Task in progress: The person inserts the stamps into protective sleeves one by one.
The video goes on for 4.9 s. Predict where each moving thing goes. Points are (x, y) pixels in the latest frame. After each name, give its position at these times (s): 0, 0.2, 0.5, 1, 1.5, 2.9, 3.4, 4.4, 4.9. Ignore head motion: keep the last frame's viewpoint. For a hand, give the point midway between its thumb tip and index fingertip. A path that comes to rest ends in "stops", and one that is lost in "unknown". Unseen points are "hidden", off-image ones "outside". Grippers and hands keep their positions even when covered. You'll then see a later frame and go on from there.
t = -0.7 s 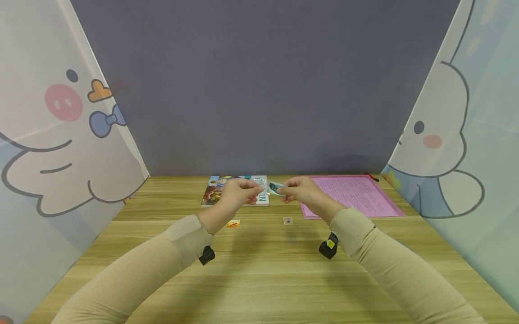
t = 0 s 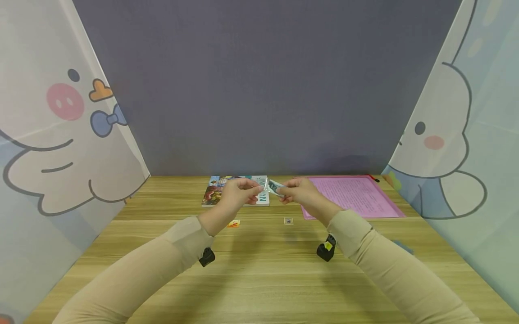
clear plastic sleeve: (262, 184) (261, 184) (260, 185) (261, 186) (264, 186) (271, 185) (272, 185) stops
left hand: (261, 190) (261, 190) (260, 187) (262, 189) (263, 188) (267, 191) (269, 191) (270, 187) (273, 187)

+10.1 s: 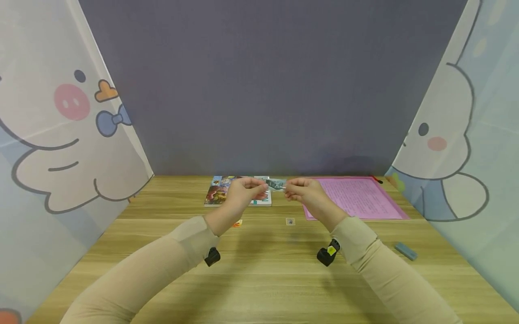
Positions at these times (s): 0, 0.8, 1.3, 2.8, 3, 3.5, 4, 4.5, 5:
blue-green stamp: (276, 184) (274, 184) (273, 185) (270, 188) (268, 192) (265, 203) (262, 213) (261, 219) (261, 221)
clear plastic sleeve: (275, 184) (273, 183) (273, 184) (270, 187) (268, 192) (266, 203) (262, 213) (261, 219) (261, 221)
left hand: (267, 187) (266, 188) (265, 188) (260, 190) (259, 194) (256, 207) (252, 216) (249, 222) (248, 227)
right hand: (284, 188) (281, 190) (280, 190) (280, 192) (278, 196) (274, 207) (269, 218) (269, 226) (270, 228)

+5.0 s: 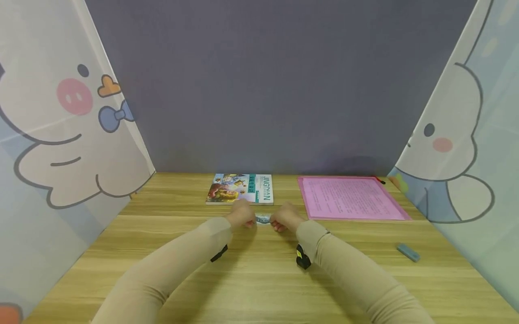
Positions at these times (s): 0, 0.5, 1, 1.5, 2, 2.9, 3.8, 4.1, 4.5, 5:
small beige stamp: (292, 221) (292, 221) (292, 221) (292, 221) (292, 221) (293, 220) (292, 218) (292, 217) (292, 215) (295, 205)
left hand: (250, 225) (251, 225) (251, 217) (269, 230) (287, 241) (291, 246) (292, 249) (291, 247) (289, 248) (288, 234)
right hand: (272, 227) (271, 226) (273, 220) (285, 213) (294, 220) (296, 226) (296, 223) (295, 222) (295, 220) (297, 210)

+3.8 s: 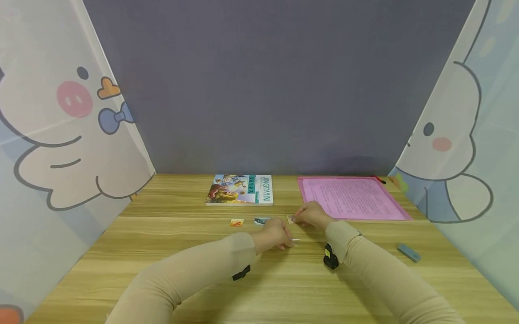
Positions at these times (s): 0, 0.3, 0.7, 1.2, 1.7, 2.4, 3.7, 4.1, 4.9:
small beige stamp: (292, 219) (292, 217) (292, 216) (294, 205) (291, 193) (289, 185) (281, 175) (281, 175) (279, 179)
small clear plastic sleeve: (294, 240) (294, 239) (293, 240) (289, 233) (282, 215) (271, 189) (273, 185) stops
left hand: (292, 249) (291, 248) (289, 248) (288, 234) (280, 217) (269, 193) (271, 186) stops
right hand: (295, 224) (295, 222) (295, 221) (297, 210) (294, 196) (291, 188) (283, 179) stops

